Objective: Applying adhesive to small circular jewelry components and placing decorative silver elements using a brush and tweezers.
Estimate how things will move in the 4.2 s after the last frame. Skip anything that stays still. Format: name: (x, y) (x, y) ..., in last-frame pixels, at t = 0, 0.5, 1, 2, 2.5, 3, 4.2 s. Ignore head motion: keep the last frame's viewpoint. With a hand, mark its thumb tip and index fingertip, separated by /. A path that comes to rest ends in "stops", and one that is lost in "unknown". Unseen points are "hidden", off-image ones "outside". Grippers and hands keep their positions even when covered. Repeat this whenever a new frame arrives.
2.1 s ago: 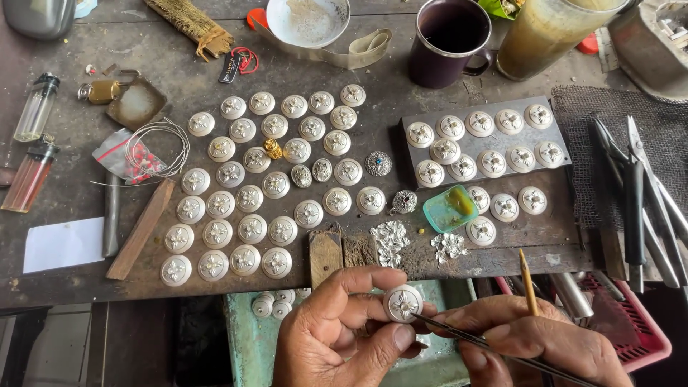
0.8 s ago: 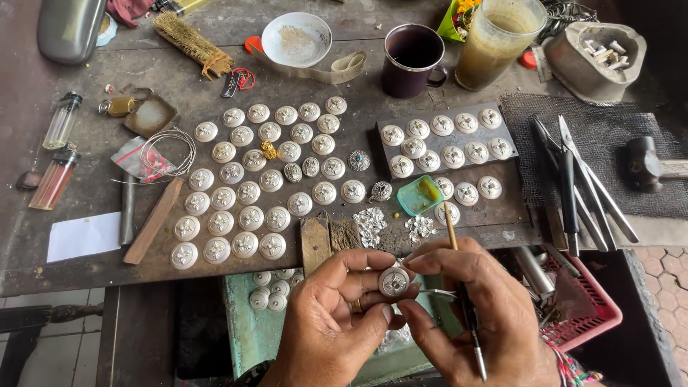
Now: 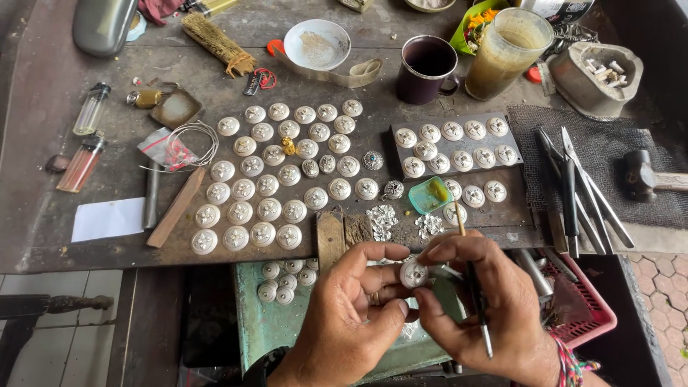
silver domed disc with flower motif: (414, 273) (426, 193) (372, 125) (363, 138) stops
thin glue brush: (474, 282) (479, 203) (389, 120) (379, 132) (379, 135) (413, 120) (341, 335)
metal tweezers: (457, 275) (457, 193) (365, 107) (352, 124) (351, 125) (390, 112) (330, 341)
left hand: (406, 305)/(411, 259) (401, 342)/(423, 306) (409, 352)/(426, 322) (412, 352)/(426, 322) (413, 353)/(429, 322) (417, 359)/(428, 342) (400, 341)/(393, 332)
right hand: (422, 292)/(437, 256) (417, 219)/(448, 182) (363, 143)/(366, 104) (357, 150)/(351, 119) (369, 149)/(351, 123) (385, 140)/(385, 109) (321, 349)/(315, 331)

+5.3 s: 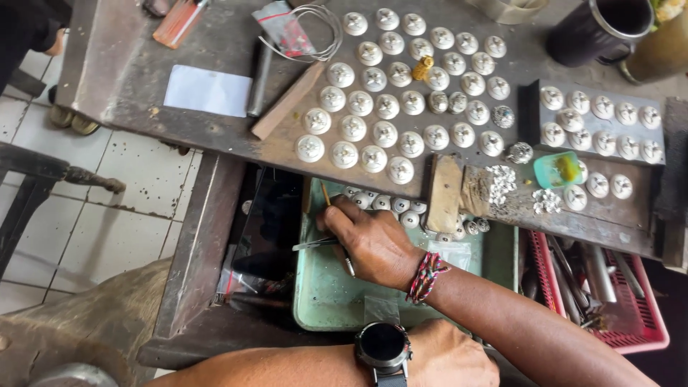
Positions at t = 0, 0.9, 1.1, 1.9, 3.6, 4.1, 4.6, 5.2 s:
silver domed disc with center stud: hidden hidden hidden (636, 239) hidden hidden (496, 257) (550, 222)
thin glue brush: (338, 231) (472, 286) (549, 294) outside outside (684, 181) outside (671, 253)
metal tweezers: (320, 243) (443, 276) (506, 303) (582, 300) outside stops
left hand: (474, 377)/(464, 383) (495, 384)/(486, 384) outside (633, 262)/(608, 220) unknown
right hand: (341, 246)/(326, 227) (443, 276)/(439, 260) (521, 298)/(523, 281) (678, 260)/(671, 240) (658, 167)/(667, 165) (642, 157)/(654, 154) (667, 180)/(685, 173) (627, 246)/(628, 242)

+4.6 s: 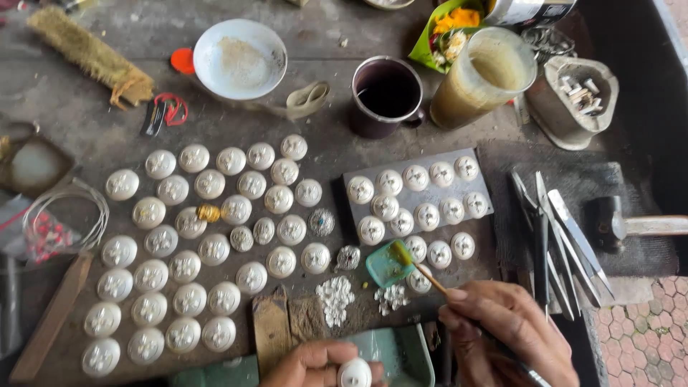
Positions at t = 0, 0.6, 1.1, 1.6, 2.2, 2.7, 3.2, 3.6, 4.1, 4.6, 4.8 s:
silver domed disc with center stud: (354, 374) outside (344, 383) (346, 383) (349, 384) (348, 385) outside (349, 386) (346, 378) (360, 386) (357, 385)
thin glue brush: (477, 325) outside outside outside outside outside outside outside (657, 283) (631, 257) (655, 285)
metal tweezers: (578, 240) (578, 240) (578, 240) (578, 240) (578, 240) (578, 240) (578, 240) (578, 240) (578, 240) (608, 231) (613, 292)
left hand: (333, 366)/(347, 352) outside/(345, 369) outside/(347, 365) outside/(346, 364) outside/(346, 361) outside/(345, 365) outside/(346, 368) outside/(346, 365) outside/(341, 357) outside/(359, 360) outside/(358, 360)
right hand: (442, 304)/(451, 299) outside outside outside/(416, 385) outside/(424, 386) outside outside outside (616, 260)/(627, 248) (629, 269)/(651, 240) (623, 311)/(628, 282)

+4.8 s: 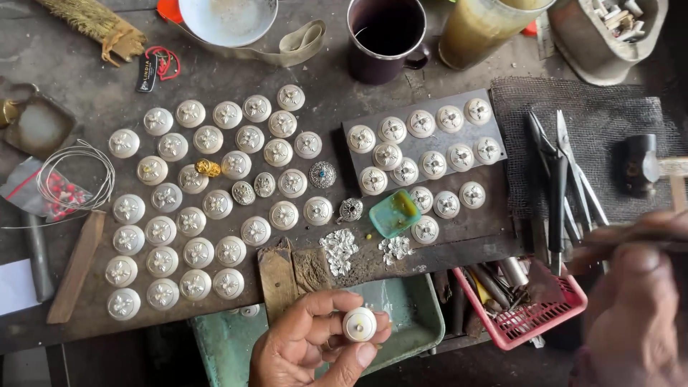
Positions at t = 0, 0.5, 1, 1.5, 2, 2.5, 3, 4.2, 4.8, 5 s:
thin glue brush: (681, 220) (459, 290) (452, 287) (456, 290) (454, 294) (456, 301) (456, 303) (459, 303) (497, 304) (493, 319)
metal tweezers: (634, 234) (461, 309) (455, 305) (459, 306) (455, 306) (459, 311) (455, 309) (457, 308) (484, 297) (485, 299)
right hand: (640, 249)/(650, 220) (421, 294)/(434, 285) (412, 290)/(427, 279) (415, 291)/(429, 283) (417, 292)/(429, 283) (431, 302)/(427, 290) (441, 304)/(428, 292) (423, 299)/(432, 288) (453, 300)/(477, 288) (456, 313)/(476, 300)

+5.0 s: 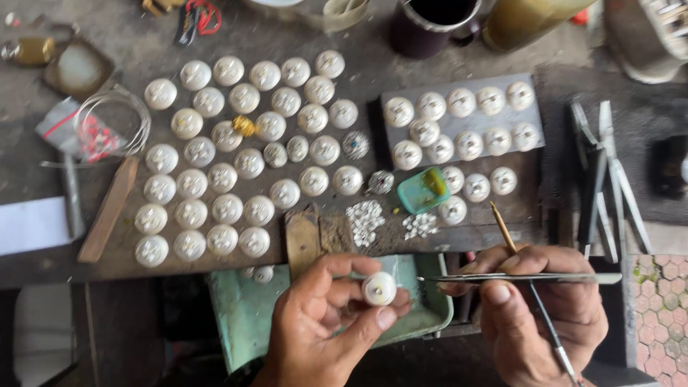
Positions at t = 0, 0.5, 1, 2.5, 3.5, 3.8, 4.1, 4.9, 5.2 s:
thin glue brush: (534, 293) (482, 300) (481, 298) (475, 298) (481, 298) (566, 261) (537, 255) (498, 259) (490, 258)
metal tweezers: (518, 278) (460, 280) (459, 278) (469, 298) (475, 301) (575, 260) (536, 246) (496, 257) (487, 268)
right hand: (495, 285)/(518, 274) (442, 295)/(454, 277) (443, 291)/(454, 275) (439, 303)/(456, 292) (448, 311)/(465, 292) (519, 254)/(542, 241) (497, 233)/(513, 230) (463, 254)/(474, 244) (456, 256)/(464, 248)

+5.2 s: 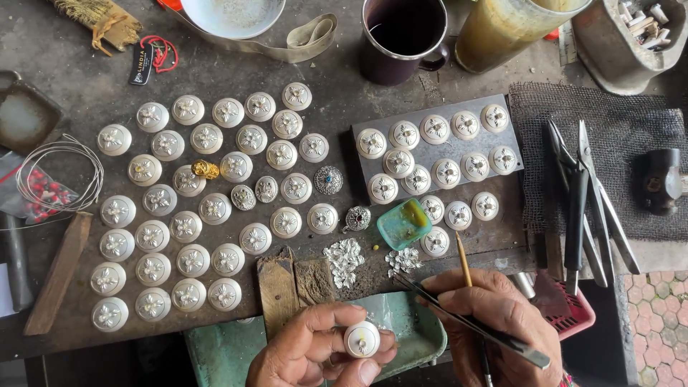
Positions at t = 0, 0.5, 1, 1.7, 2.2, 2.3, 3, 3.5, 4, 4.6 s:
silver domed disc with center stud: (362, 340) (361, 340) (366, 349) (368, 348) (367, 347) (368, 348) (367, 348) (367, 348) (365, 346) (372, 369)
thin glue brush: (475, 312) (469, 318) (488, 342) (467, 339) (469, 338) (470, 339) (470, 342) (468, 343) (485, 344) (533, 362)
metal tweezers: (473, 322) (469, 330) (471, 317) (449, 318) (450, 316) (453, 317) (460, 326) (458, 325) (476, 328) (533, 344)
left hand: (376, 361)/(364, 316) (378, 362)/(366, 317) (375, 369)/(371, 332) (373, 369)/(370, 329) (372, 370)/(370, 326) (373, 370)/(370, 326) (375, 369)/(369, 328) (374, 368)/(368, 327) (374, 370)/(367, 325) outside/(376, 347)
right hand: (439, 308)/(447, 300) (439, 311)/(439, 308) (454, 338)/(456, 318) (431, 339)/(438, 321) (429, 340)/(436, 319) (431, 338)/(438, 319) (432, 343)/(447, 325) (427, 342)/(443, 325) (449, 344)/(461, 324) (496, 344)/(525, 332)

